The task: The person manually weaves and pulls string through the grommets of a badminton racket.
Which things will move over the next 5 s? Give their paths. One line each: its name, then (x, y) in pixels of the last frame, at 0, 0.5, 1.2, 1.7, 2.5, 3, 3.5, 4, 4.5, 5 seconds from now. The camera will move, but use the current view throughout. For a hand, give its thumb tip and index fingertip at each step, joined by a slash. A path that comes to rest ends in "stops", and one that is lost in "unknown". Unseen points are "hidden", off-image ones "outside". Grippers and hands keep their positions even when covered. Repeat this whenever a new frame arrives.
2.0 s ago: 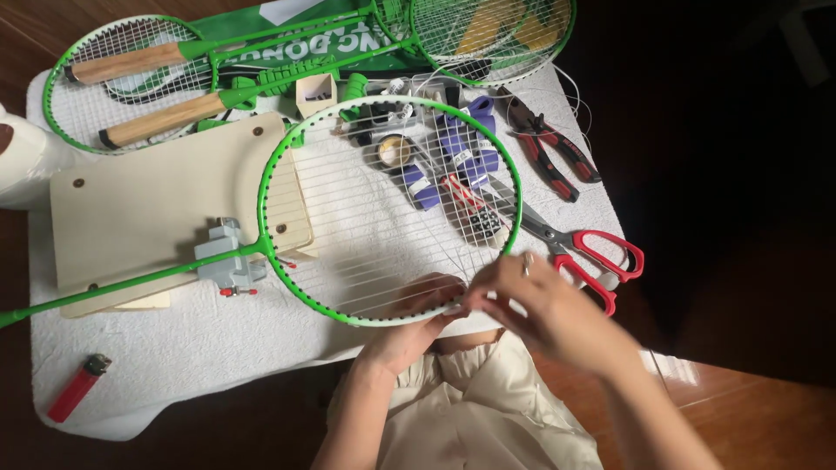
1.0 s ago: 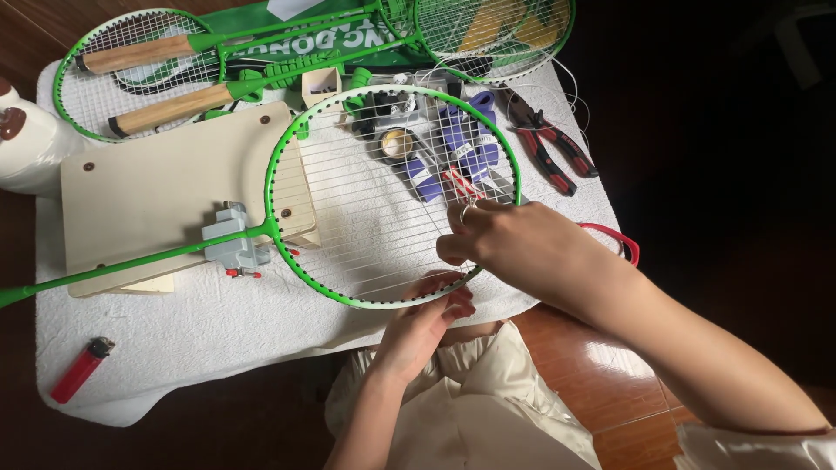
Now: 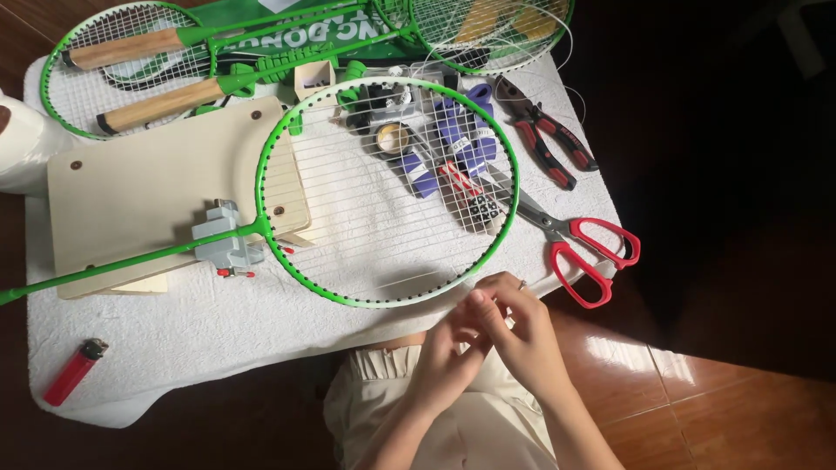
white racket string: (475, 290) (467, 284) (467, 283) (465, 284) (465, 284) (467, 282) (468, 286) (462, 277) (450, 269) (440, 231)
left hand: (487, 341)/(496, 321) (463, 308)/(459, 262) (451, 307)/(452, 256) (450, 300)/(454, 258) (445, 300)/(454, 257) (448, 300)/(462, 255) (448, 295)/(465, 257) (413, 281)/(440, 249) (431, 265)/(444, 257) (443, 298)/(460, 275)
right hand: (475, 300)/(467, 306) (474, 301)/(469, 310) (477, 299)/(467, 311) (478, 303)/(471, 316) (483, 304)/(472, 317) (480, 307)/(471, 317) (477, 311)/(468, 321) (475, 302)/(472, 308) (475, 301)/(475, 293) (542, 245)/(530, 236)

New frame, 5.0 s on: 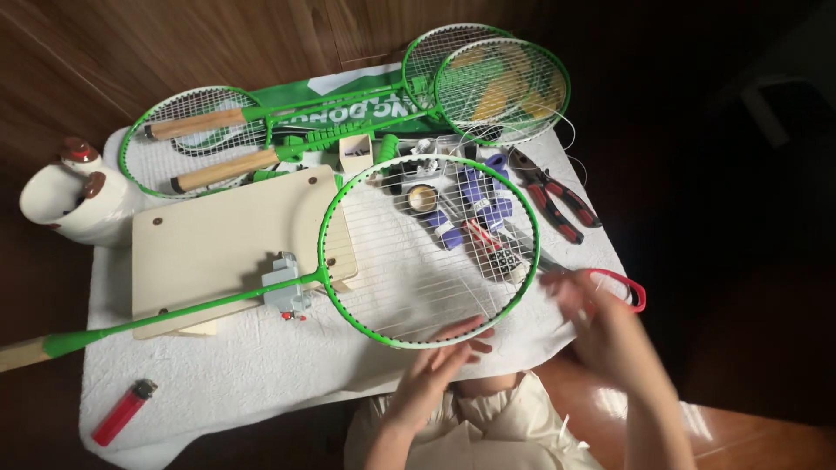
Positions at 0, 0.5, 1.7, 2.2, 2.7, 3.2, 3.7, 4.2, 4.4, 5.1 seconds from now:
white racket string: (464, 281) (452, 233) (450, 226) (450, 216) (455, 219) (463, 240) (467, 241) (465, 235) (465, 233) (460, 239)
left hand: (467, 343)/(481, 322) (493, 358)/(510, 340) (492, 363)/(510, 371) (405, 274)/(451, 251) (396, 264)/(455, 244) (395, 264)/(454, 247) (393, 263)/(452, 252) (400, 251)/(456, 240) (403, 243)/(466, 236) (396, 252)/(455, 245)
right hand: (558, 299)/(547, 289) (447, 131)/(446, 149) (465, 108)/(460, 104) (472, 67)/(472, 66) (493, 61)/(484, 55) (548, 158)/(554, 132) (554, 278)/(551, 265) (553, 275)/(550, 264) stops

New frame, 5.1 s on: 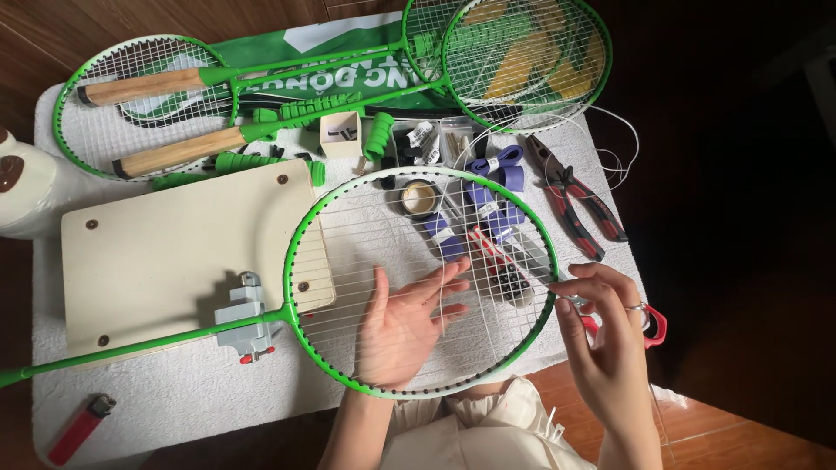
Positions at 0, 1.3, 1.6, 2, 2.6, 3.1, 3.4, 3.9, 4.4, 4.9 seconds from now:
white racket string: (455, 258) (438, 247) (458, 271) (474, 280) (462, 261) (490, 268) (491, 280) (494, 283) (489, 297) (492, 300)
left hand: (377, 273)/(449, 268) (440, 270)/(434, 253) (458, 295)/(463, 282) (468, 316)/(473, 298) (463, 308)/(461, 284) (392, 259)/(453, 235) (391, 255)/(460, 233) (386, 259)/(462, 242) (385, 264)/(462, 247) (388, 271)/(465, 259)
right hand: (558, 305)/(556, 291) (549, 310)/(546, 294) (547, 311)/(545, 295) (529, 299)/(530, 282) (465, 278)/(471, 260) (529, 294)/(539, 287) (526, 321)/(532, 319) (535, 322)/(543, 318) (509, 343)/(518, 336) (516, 335)/(527, 330)

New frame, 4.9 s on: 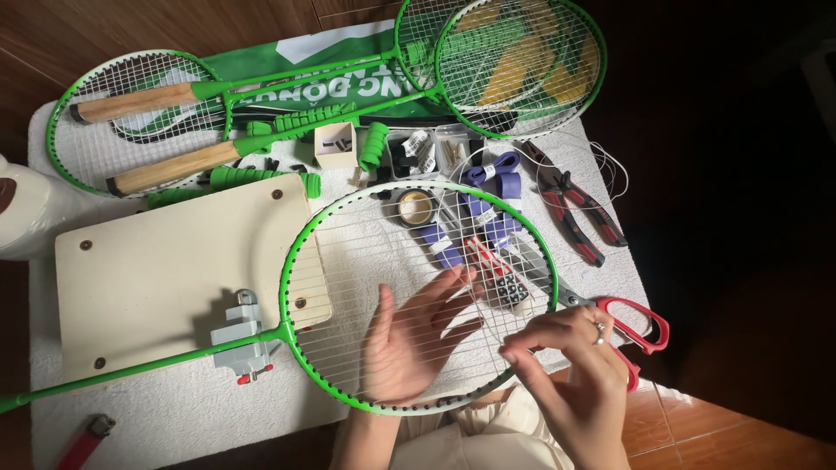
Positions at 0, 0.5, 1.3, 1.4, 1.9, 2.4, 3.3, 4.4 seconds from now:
white racket string: (483, 313) (462, 304) (431, 255) (434, 259) (443, 271) (448, 284) (430, 295) (433, 295)
left hand: (378, 286)/(456, 271) (431, 283)/(451, 280) (438, 281)/(433, 266) (426, 294)/(436, 279) (443, 292)/(447, 277) (410, 315)/(428, 292) (430, 316)/(436, 301) (395, 299)/(375, 258)
right hand: (508, 348)/(519, 343) (479, 362)/(485, 339) (483, 360)/(482, 324) (490, 357)/(488, 324) (506, 351)/(500, 329) (511, 352)/(505, 333) (475, 299)/(437, 291) (458, 313)/(455, 295)

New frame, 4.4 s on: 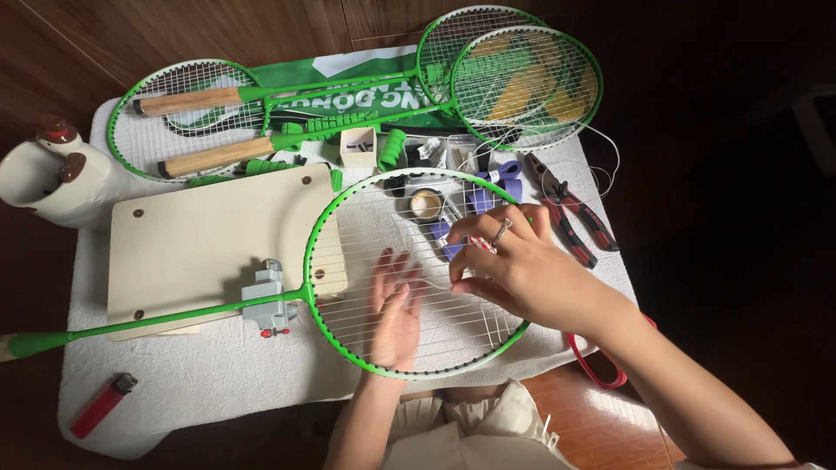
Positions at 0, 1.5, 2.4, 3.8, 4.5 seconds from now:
white racket string: (441, 281) (436, 294) (438, 292) (478, 318) (481, 334)
left hand: (406, 286)/(390, 250) (399, 300)/(430, 294) (400, 297)/(432, 289) (417, 300)/(470, 289) (415, 317)/(460, 303)
right hand: (464, 292)/(462, 276) (453, 307)/(453, 282) (446, 309)/(446, 289) (524, 365)/(525, 380) (493, 351)/(494, 339)

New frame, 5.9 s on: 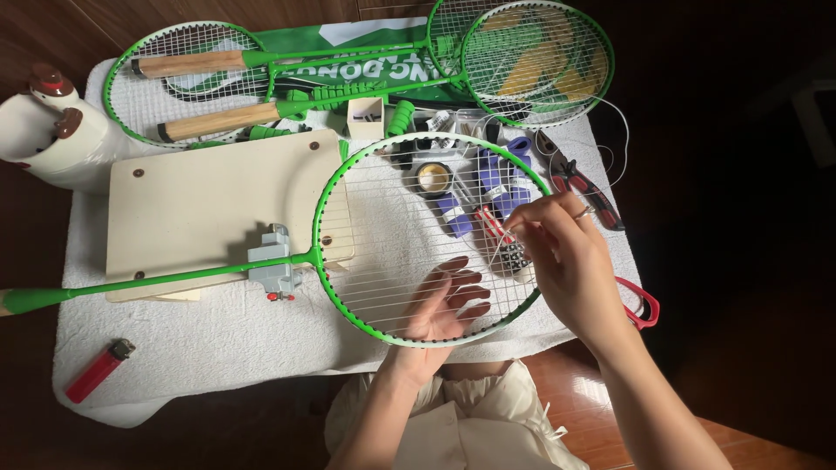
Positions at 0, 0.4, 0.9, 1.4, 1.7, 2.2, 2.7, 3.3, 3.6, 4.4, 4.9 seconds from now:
white racket string: (499, 240) (497, 236) (494, 237) (465, 268) (467, 294) (491, 349) (478, 360) (466, 272) (469, 262) (455, 221) (456, 217)
left hand: (444, 281)/(464, 260) (440, 286)/(449, 255) (435, 286)/(449, 269) (406, 280)/(438, 255) (401, 285)/(433, 260) (440, 293)/(463, 278) (465, 395)/(512, 383) (484, 384)/(485, 361) (478, 365)/(490, 380) (456, 364)/(473, 387) (458, 353)/(448, 347)
right hand: (522, 229)/(513, 224) (526, 229)/(512, 214) (516, 238)/(506, 220) (474, 284)/(474, 253) (482, 328)/(467, 314) (514, 433)/(519, 443) (522, 450)/(520, 443) (471, 80)/(462, 106) (477, 49)/(459, 68) (566, 67)/(560, 73) (576, 148)/(557, 162)

